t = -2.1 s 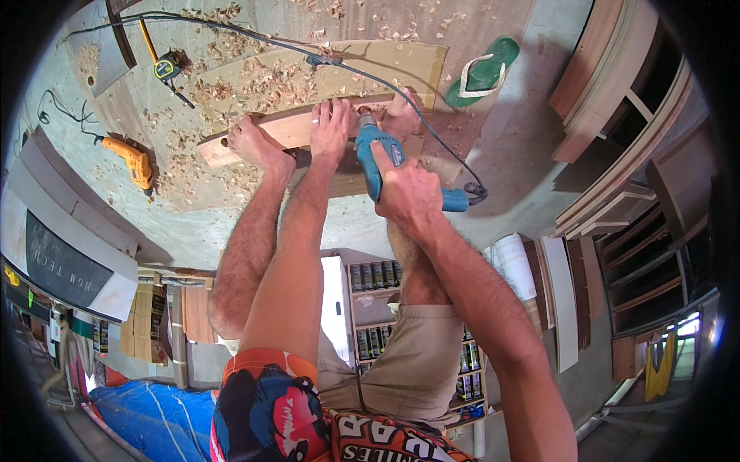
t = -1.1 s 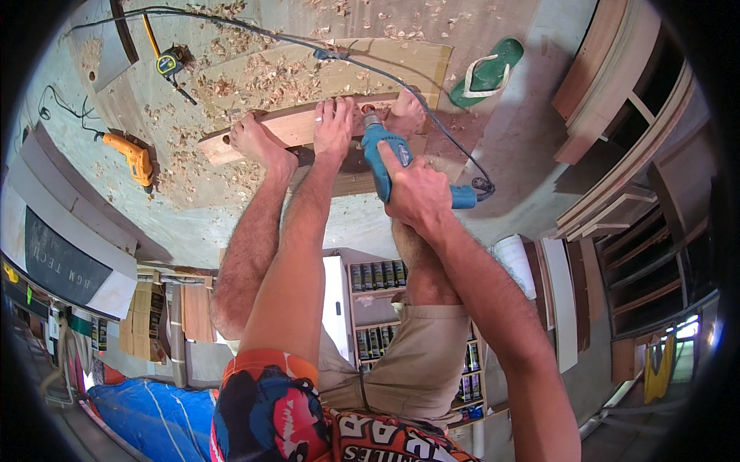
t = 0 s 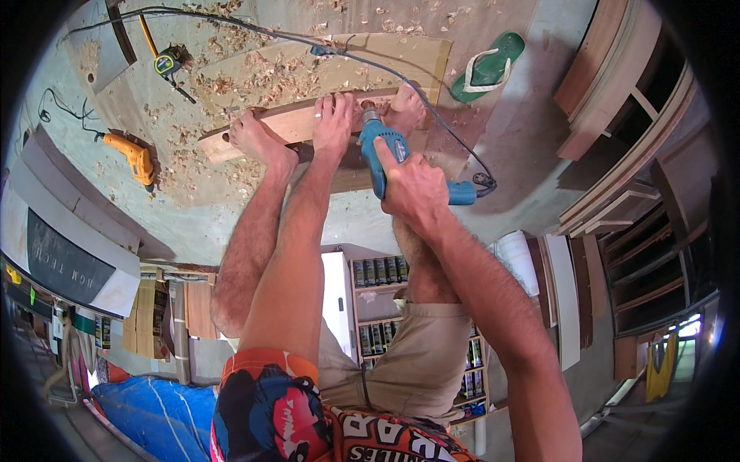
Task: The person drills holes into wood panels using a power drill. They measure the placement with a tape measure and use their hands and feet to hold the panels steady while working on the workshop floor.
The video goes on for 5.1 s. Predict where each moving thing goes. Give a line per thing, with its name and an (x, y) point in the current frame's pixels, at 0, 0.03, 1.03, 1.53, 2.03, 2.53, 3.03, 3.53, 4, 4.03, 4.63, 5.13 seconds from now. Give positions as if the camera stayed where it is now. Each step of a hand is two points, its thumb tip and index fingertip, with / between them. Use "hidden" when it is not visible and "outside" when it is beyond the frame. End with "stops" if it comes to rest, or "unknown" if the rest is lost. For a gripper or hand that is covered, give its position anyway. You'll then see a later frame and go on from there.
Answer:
blue corded power drill: (380, 151) (381, 151) (380, 148) (380, 149) (380, 148) (423, 171) (454, 154) (390, 171) (391, 157) (392, 157) (383, 152) (386, 150)
light wooden template plank with two holes: (297, 121) (297, 121) (297, 120) (296, 123) (297, 121) (293, 124) (227, 94) (202, 88) stops
left hand: (343, 118)/(347, 91) (344, 117)/(348, 90) (344, 117)/(347, 91) (345, 117)/(347, 92) (345, 113)/(348, 91) (342, 111)/(347, 89) (243, 89)/(242, 48) (330, 148)/(305, 140) (379, 136)/(388, 137) (380, 136)/(388, 137) (367, 129)/(379, 135) (386, 127)/(392, 131)
right hand: (394, 187)/(384, 139) (394, 186)/(384, 139) (390, 187)/(379, 135) (390, 189)/(380, 137) (392, 185)/(381, 135) (451, 218)/(428, 155) (472, 194)/(471, 134) (395, 199)/(399, 156) (396, 194)/(399, 146) (396, 194)/(400, 146) (390, 190)/(390, 142) (385, 184)/(399, 137)

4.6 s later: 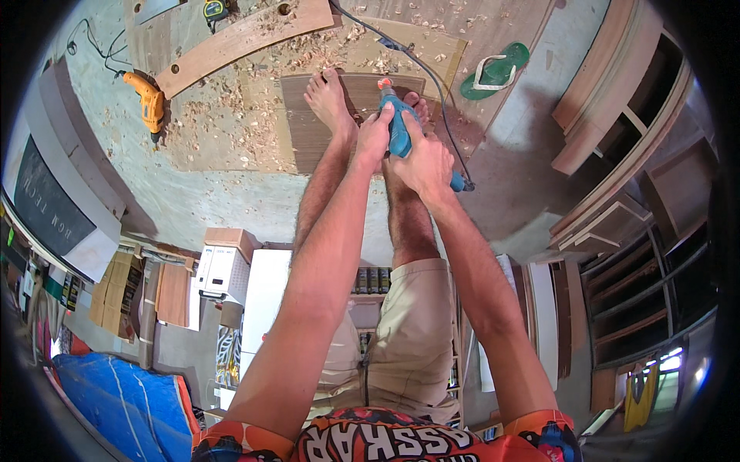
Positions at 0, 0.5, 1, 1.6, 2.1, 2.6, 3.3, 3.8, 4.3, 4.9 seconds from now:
left hand: (385, 105)/(393, 117) (404, 104)/(407, 113) (408, 101)/(410, 110) (411, 101)/(414, 109) (403, 95)/(408, 103) stops
right hand: (401, 159)/(407, 115) (396, 152)/(415, 113) (393, 149)/(410, 115) (401, 150)/(414, 115) (392, 139)/(408, 112) stops

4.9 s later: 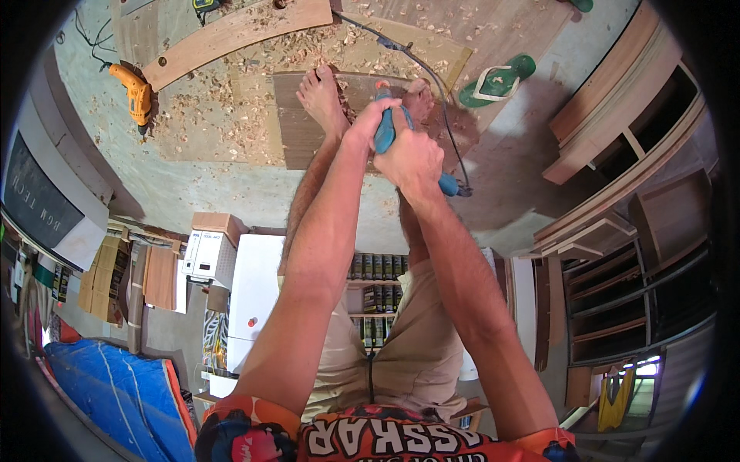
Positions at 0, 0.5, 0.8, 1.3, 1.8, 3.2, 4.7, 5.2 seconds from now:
blue corded power drill: (386, 129) (383, 129) (388, 128) (390, 128) (391, 133) (402, 129) (454, 25) (459, 45)
left hand: (398, 100)/(403, 109) (393, 98)/(398, 106) (396, 98)/(401, 107) (397, 98)/(402, 108) (398, 102)/(404, 112) (405, 103)/(413, 106) (376, 132)/(328, 126) (422, 123)/(386, 97)
right hand: (381, 149)/(399, 117) (374, 147)/(395, 118) (377, 145)/(400, 115) (380, 146)/(396, 111) (380, 155)/(401, 116) (385, 153)/(403, 111) (440, 43)/(472, 16) (446, 63)/(478, 36)

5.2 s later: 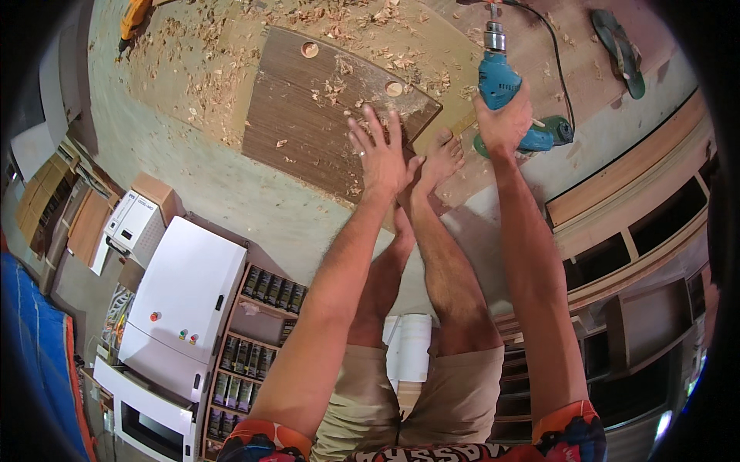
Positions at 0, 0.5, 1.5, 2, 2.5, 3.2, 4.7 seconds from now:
blue corded power drill: (498, 83) (498, 109) stops
dark wooden cabinet door panel: (333, 115) (333, 115) (333, 115) (333, 115) (333, 115) (333, 115) (330, 195)
left hand: (418, 157)/(391, 110) (259, 119)/(233, 138) (251, 299)/(259, 289) (163, 238)/(174, 231) (116, 195)/(126, 187) (189, 118)/(194, 100) (284, 271)/(260, 250)
right hand: (476, 97)/(524, 82) (390, 115)/(396, 67) (400, 250)/(418, 222) (181, 226)/(200, 218) (142, 217)/(159, 203) (315, 188)/(333, 180) (391, 181)/(413, 171)

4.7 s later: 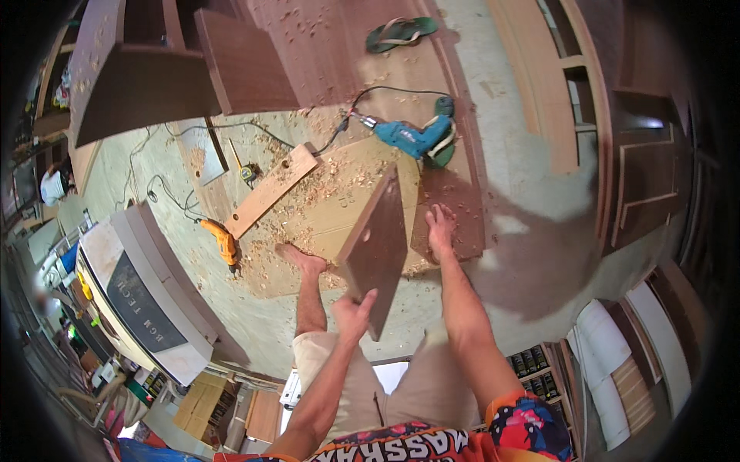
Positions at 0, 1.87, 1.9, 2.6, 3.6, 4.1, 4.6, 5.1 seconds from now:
dark wooden cabinet door panel: (377, 248) outside outside outside outside stops
left hand: (374, 293)/(363, 296) outside/(110, 11) outside/(112, 5) unknown

